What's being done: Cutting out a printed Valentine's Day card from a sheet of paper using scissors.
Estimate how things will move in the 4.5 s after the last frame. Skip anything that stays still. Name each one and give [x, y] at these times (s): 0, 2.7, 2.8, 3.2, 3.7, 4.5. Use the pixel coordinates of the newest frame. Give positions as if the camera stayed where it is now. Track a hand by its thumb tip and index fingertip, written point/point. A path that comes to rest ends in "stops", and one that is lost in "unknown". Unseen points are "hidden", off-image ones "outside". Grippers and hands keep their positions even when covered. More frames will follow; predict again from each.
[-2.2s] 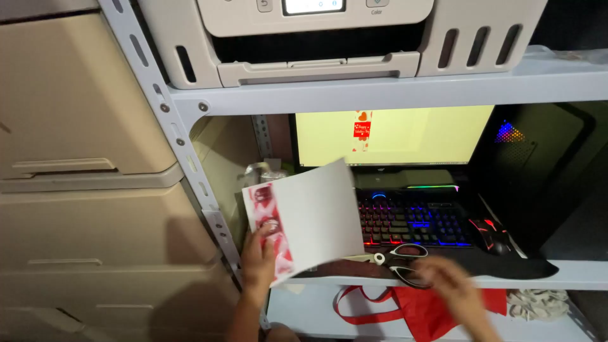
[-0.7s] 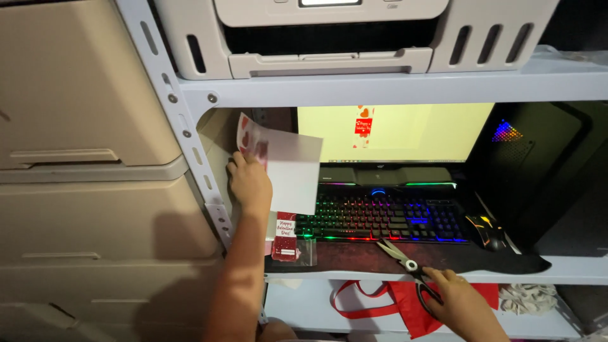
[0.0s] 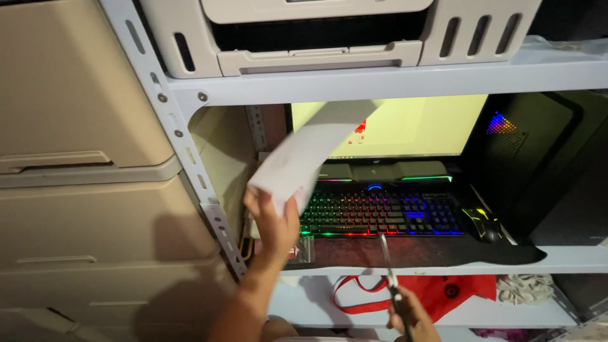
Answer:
white sheet with printed Valentine's card: [306, 157] [382, 245] [378, 245] [377, 231] [386, 208] [399, 198]
black and white scissors: [393, 283] hidden [372, 312] [373, 309] [378, 304] [382, 304]
left hand: [288, 195]/[268, 177] [337, 274]/[336, 252] [338, 279]/[342, 249] [344, 270]/[340, 233] [345, 261]/[337, 219] [352, 266]/[344, 220]

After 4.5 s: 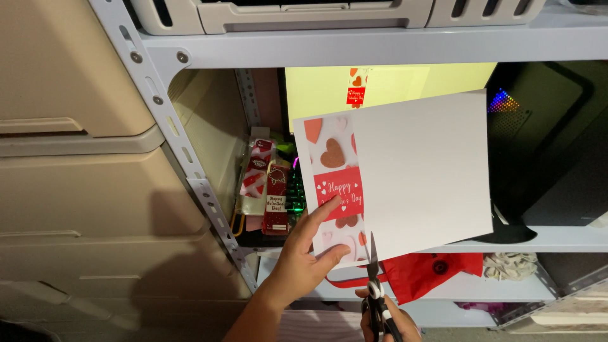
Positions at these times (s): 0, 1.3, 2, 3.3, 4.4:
white sheet with printed Valentine's card: [397, 178] [406, 177] [405, 176] [374, 233] [394, 209]
black and white scissors: [374, 284] [376, 285] [376, 283] [360, 297] [370, 292]
left hand: [346, 247]/[339, 199] [348, 250]/[339, 201] [349, 250]/[339, 201] [336, 239]/[332, 224] [343, 239]/[335, 192]
right hand: [387, 318]/[355, 292] [384, 329]/[357, 292] [383, 329]/[359, 291] [364, 329]/[353, 314] [376, 331]/[356, 302]

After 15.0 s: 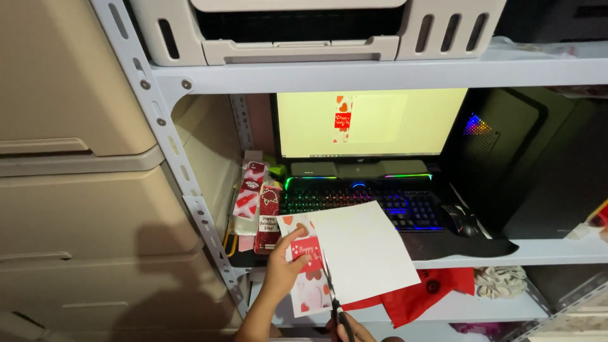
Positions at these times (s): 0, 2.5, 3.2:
white sheet with printed Valentine's card: [350, 256] [369, 255] [370, 255]
black and white scissors: [334, 300] [361, 307] [361, 307]
left hand: [307, 255]/[304, 230] [334, 270]/[325, 233] [335, 270]/[327, 234]
right hand: [337, 320]/[326, 331] [361, 326]/[346, 307] [354, 327]/[350, 308]

